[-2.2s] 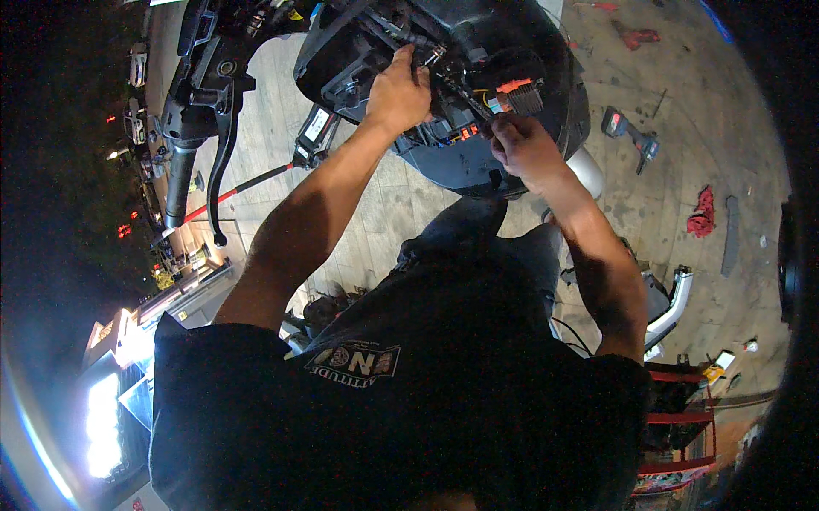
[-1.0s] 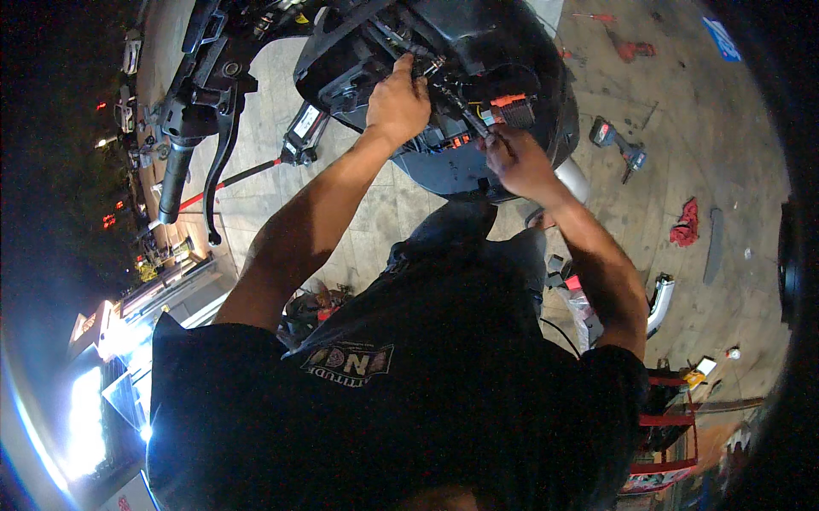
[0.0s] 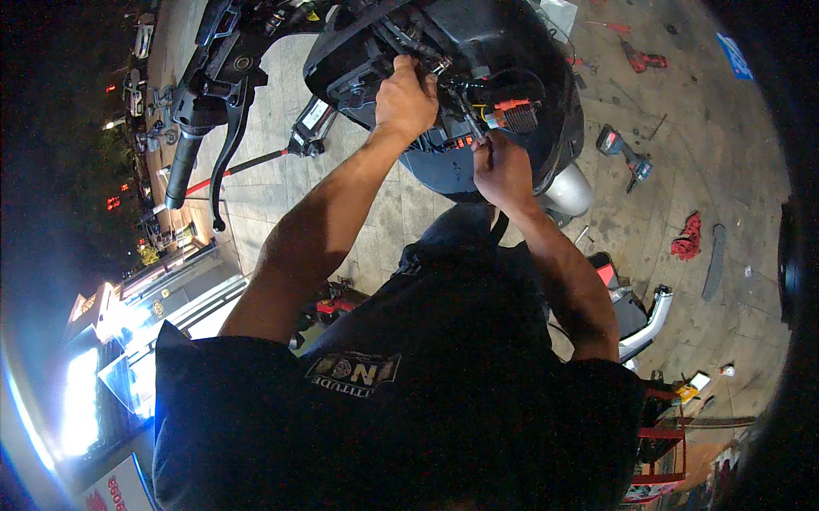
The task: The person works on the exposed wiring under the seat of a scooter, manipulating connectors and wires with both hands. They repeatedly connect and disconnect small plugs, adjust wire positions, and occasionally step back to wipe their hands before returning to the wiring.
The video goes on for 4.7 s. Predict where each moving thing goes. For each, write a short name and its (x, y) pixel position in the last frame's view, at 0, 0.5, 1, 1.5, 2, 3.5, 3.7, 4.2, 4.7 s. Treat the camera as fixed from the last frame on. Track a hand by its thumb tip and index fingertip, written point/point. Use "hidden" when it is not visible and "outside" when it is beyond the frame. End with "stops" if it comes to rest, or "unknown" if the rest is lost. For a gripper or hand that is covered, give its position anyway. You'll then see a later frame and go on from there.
metal socket wrench: (472, 121) (481, 112) (485, 101) (493, 110) (472, 120) (472, 122) (466, 120) (462, 123) (461, 125)
right hand: (481, 143)/(482, 144) (496, 118)/(490, 120) (507, 93)/(500, 89) (508, 105)/(506, 105) (486, 135)/(477, 145) (482, 133)/(474, 149) (479, 133)/(470, 146) (469, 140)/(467, 144) (468, 143)/(465, 144)

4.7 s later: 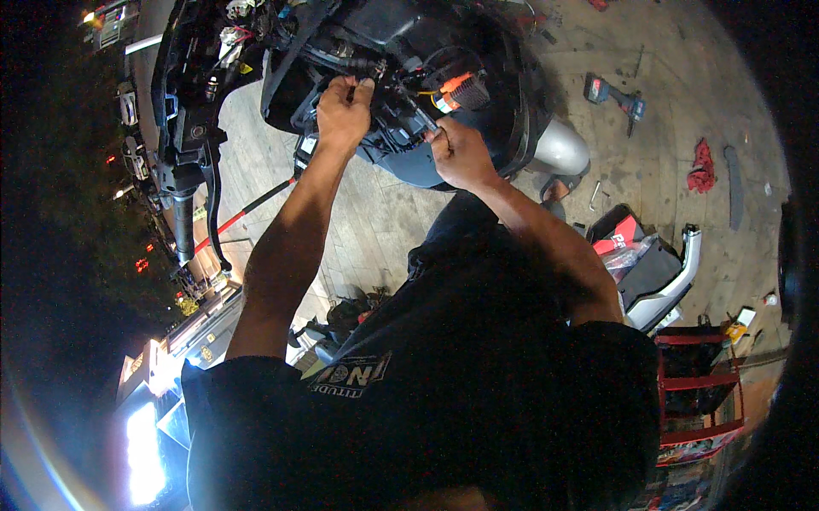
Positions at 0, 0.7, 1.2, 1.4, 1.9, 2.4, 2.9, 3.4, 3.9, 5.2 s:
metal socket wrench: (424, 118) (424, 108) (424, 101) (426, 98) (431, 93) (444, 113) (579, 223) (574, 211) (590, 194) (578, 199)
left hand: (368, 83)/(359, 87) (370, 80)/(363, 87) (373, 79)/(370, 86) (372, 78)/(370, 84) (373, 77)/(368, 77) (371, 78)/(361, 73) (351, 77)/(344, 71) (205, 106)/(197, 91) unknown
right hand: (434, 133)/(434, 134) (431, 123)/(437, 127) (441, 114)/(441, 111) (440, 109)/(440, 101) (449, 103)/(453, 102) (458, 128)/(463, 128) (571, 235)/(567, 227) (569, 221)/(571, 219) (603, 194)/(606, 200) (385, 66)/(408, 64)

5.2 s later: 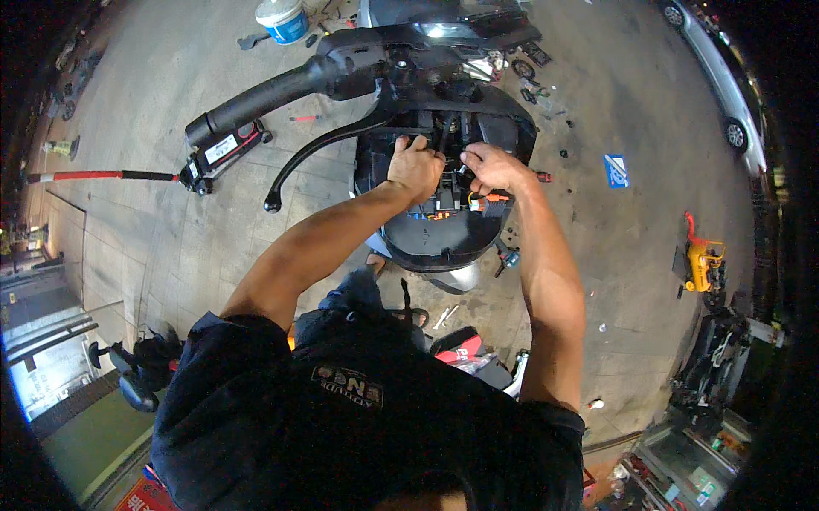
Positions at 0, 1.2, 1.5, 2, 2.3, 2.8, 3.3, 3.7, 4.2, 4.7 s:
left hand: (429, 172)/(430, 166) (439, 171)/(438, 166) (440, 171)/(437, 167) (444, 169)/(439, 166) (448, 172)/(446, 165) (445, 179)/(443, 171) (449, 175)/(444, 166) (443, 170)/(438, 170) (444, 165)/(436, 163) (447, 163)/(435, 163)
right hand: (463, 155)/(465, 163) (465, 177)/(470, 167) (463, 178)/(468, 167) (458, 173)/(467, 169) (462, 172)/(472, 169) (463, 178)/(474, 173) (465, 175)/(473, 167) (459, 174)/(467, 170) (452, 166)/(463, 169) (453, 161)/(462, 168)

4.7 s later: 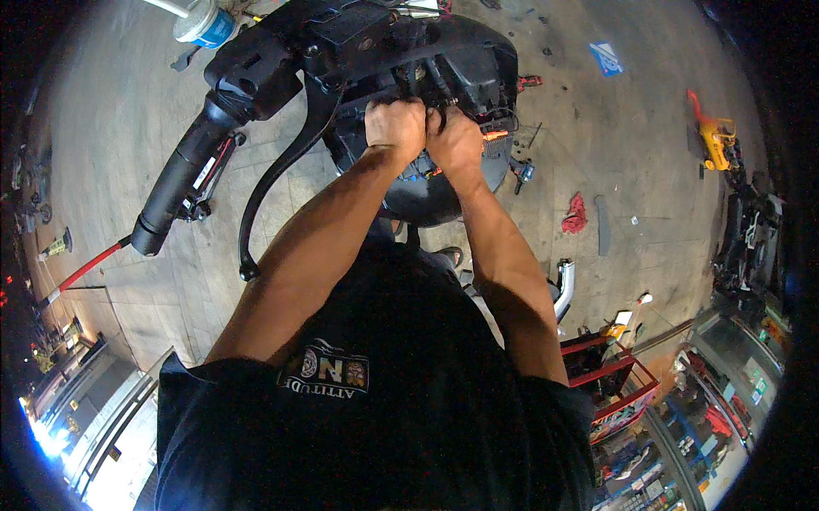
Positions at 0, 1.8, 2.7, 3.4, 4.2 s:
metal socket wrench: hidden (465, 245) (453, 135) (448, 137) (480, 155)
left hand: (426, 113)/(413, 117) (236, 31)/(237, 3) (412, 109)/(403, 97) (433, 135)/(430, 132) (458, 124)/(474, 132)
right hand: (432, 110)/(445, 113) (469, 252)/(474, 253) (487, 174)/(493, 165) (451, 169)/(456, 164) (475, 200)/(479, 161)

